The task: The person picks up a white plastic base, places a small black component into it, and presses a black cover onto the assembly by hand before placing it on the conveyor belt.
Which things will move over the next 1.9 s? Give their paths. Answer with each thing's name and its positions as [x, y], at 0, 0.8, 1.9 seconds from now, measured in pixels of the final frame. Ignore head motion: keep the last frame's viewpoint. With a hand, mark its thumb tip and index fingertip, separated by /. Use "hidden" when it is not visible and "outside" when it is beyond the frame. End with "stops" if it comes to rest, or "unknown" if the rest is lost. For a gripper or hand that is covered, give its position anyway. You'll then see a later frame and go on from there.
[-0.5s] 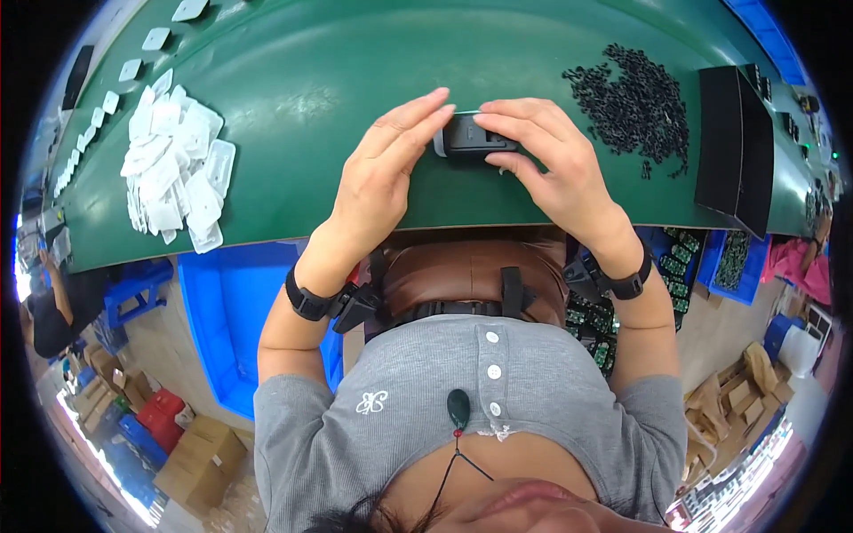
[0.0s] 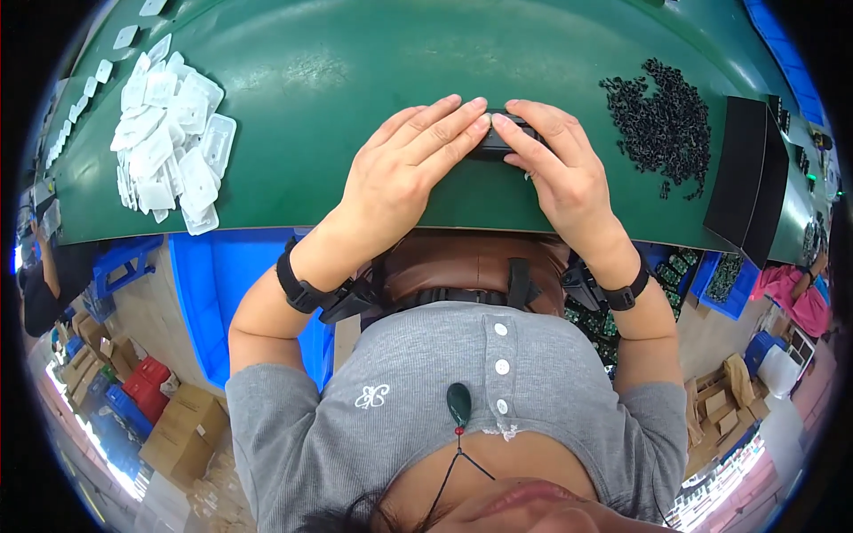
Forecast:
black plastic housing with white cover: [488, 137] [658, 58] [712, 12]
left hand: [443, 153]/[481, 120] [231, 94]/[231, 55] [183, 114]/[184, 93]
right hand: [518, 158]/[501, 122] [659, 72]/[672, 43] [646, 44]/[655, 32]

